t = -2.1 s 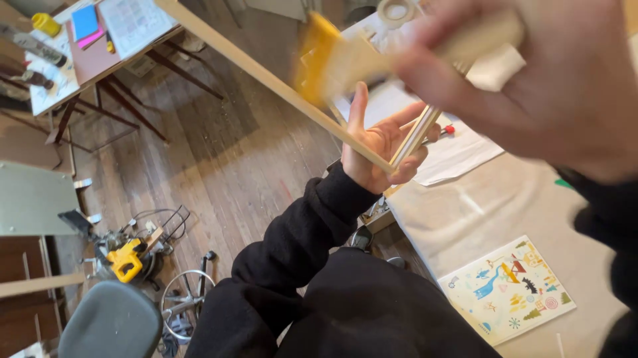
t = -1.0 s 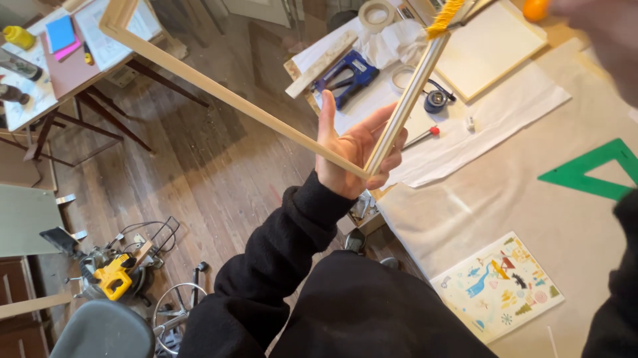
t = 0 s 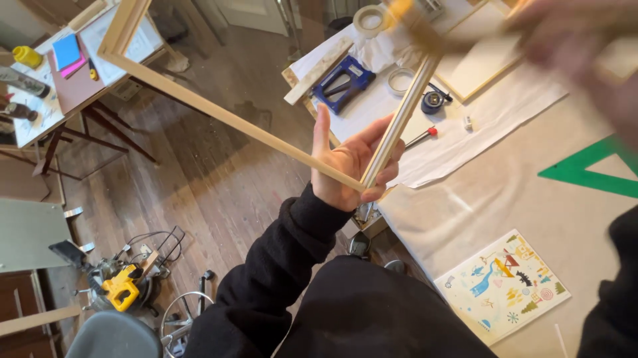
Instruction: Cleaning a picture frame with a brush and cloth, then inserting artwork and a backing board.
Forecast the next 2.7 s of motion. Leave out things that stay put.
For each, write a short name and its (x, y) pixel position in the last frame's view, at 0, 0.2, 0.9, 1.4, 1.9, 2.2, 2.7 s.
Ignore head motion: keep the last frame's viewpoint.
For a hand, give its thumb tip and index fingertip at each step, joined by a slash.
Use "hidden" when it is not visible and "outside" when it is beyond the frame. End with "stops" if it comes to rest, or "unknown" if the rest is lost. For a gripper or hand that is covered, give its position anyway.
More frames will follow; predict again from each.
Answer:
wooden picture frame with glass: (274, 60) (271, 61) (256, 67) (263, 73) (278, 79) (291, 82) (304, 87)
wooden brush with yellow bristles: (454, 40) (442, 50) (396, 112) (361, 160) (403, 101) (390, 91) (397, 49)
left hand: (313, 107)/(400, 114) (314, 110)/(400, 116) (301, 117)/(386, 118) (309, 123)/(387, 128) (311, 126)/(404, 134) (314, 128)/(418, 146) (325, 131)/(427, 150)
right hand: (517, 101)/(483, 75) (518, 59)/(506, 48) (549, 33)/(547, 45) (442, 127)/(411, 108) (434, 70)/(421, 80) (402, 56)/(392, 66) (424, 21)/(411, 20)

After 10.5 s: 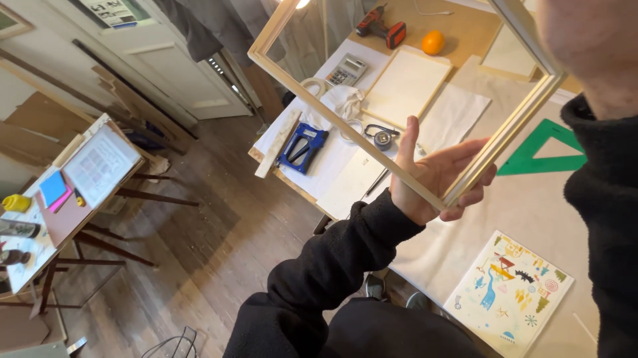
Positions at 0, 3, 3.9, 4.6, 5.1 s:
wooden picture frame with glass: (409, 65) (255, 82) (227, 74) (278, 48) (335, 33)
white cleaning cloth: (337, 107) (337, 107) (370, 79) (414, 33) (468, 34)
left hand: (408, 118)/(496, 144) (287, 119)/(379, 111) (274, 116)/(342, 100) (323, 86)/(397, 82) (371, 80)/(455, 92)
right hand: (519, 17)/(550, 47) (636, 40)/(570, 63) (371, 78)/(390, 69) (449, 44)/(447, 38) (470, 79)/(455, 60)

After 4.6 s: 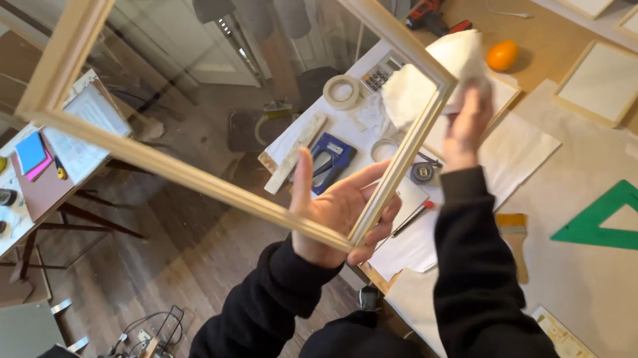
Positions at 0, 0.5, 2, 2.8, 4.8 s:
wooden picture frame with glass: (239, 99) (313, 105) (266, 128) (204, 132) (220, 132)
white cleaning cloth: (434, 80) (509, 149) (578, 152) (393, 88) (393, 88)
left hand: (299, 151)/(397, 162) (359, 169)/(474, 207) (308, 179)/(414, 205) (253, 182)/(357, 186) (273, 167)/(378, 182)
right hand: (477, 84)/(476, 72) (499, 208)/(483, 185) outside/(637, 80) (440, 126)/(464, 107) unknown

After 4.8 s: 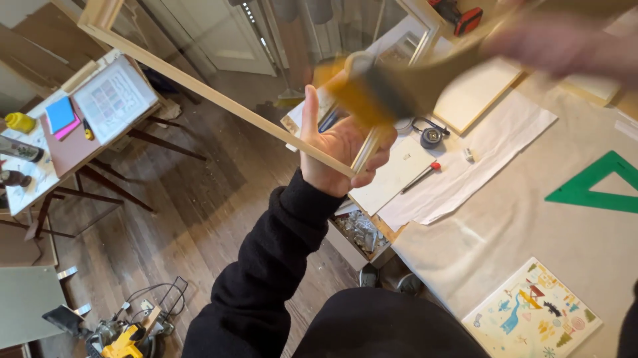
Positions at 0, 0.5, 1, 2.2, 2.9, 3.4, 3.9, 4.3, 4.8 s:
wooden picture frame with glass: (264, 50) (265, 48) (255, 49) (379, 72) (502, 219) (498, 243) (520, 263) (541, 280) (535, 290)
wooden brush with yellow bristles: hidden (439, 59) hidden (382, 145) stops
colorful artwork on white backing board: (531, 316) (531, 316) (531, 316) (531, 316) (531, 316) (545, 325) outside outside outside
left hand: (304, 90)/(395, 101) (298, 97)/(390, 107) (278, 99)/(369, 107) (324, 141)/(387, 175) (414, 213)/(411, 258) (415, 227)/(404, 265) (435, 252)/(418, 290) (441, 269)/(429, 307) (418, 272)/(420, 302)

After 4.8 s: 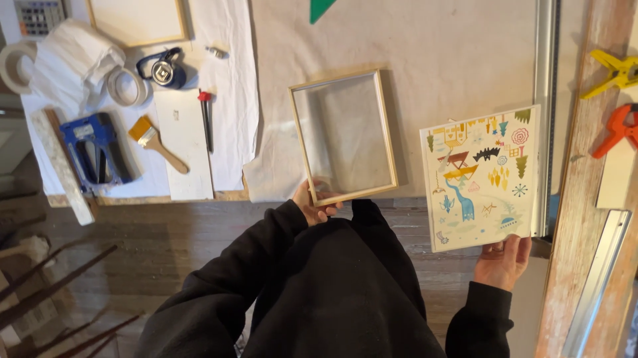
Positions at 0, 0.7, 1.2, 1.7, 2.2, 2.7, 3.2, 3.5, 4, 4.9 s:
colorful artwork on white backing board: (478, 179) (486, 170) (399, 235) (357, 160) (341, 134) (343, 130) (349, 131) (351, 132) (351, 135) (349, 142)
left hand: (316, 180)/(342, 197) (289, 184)/(311, 208) (371, 211)/(377, 205) (345, 177)/(338, 165) (328, 161)/(317, 147) (332, 160)/(319, 145) (331, 161)/(316, 145) (334, 161)/(315, 143) (335, 162)/(315, 142) (327, 190)/(324, 168)
right hand: (515, 239)/(524, 229) (542, 213)/(557, 187) (530, 200)/(526, 176) (421, 180)/(429, 161) (397, 156)/(405, 135) (395, 155)/(403, 134) (390, 156)/(400, 134) (390, 156)/(401, 133) (387, 161)/(401, 135) (393, 184)/(399, 156)

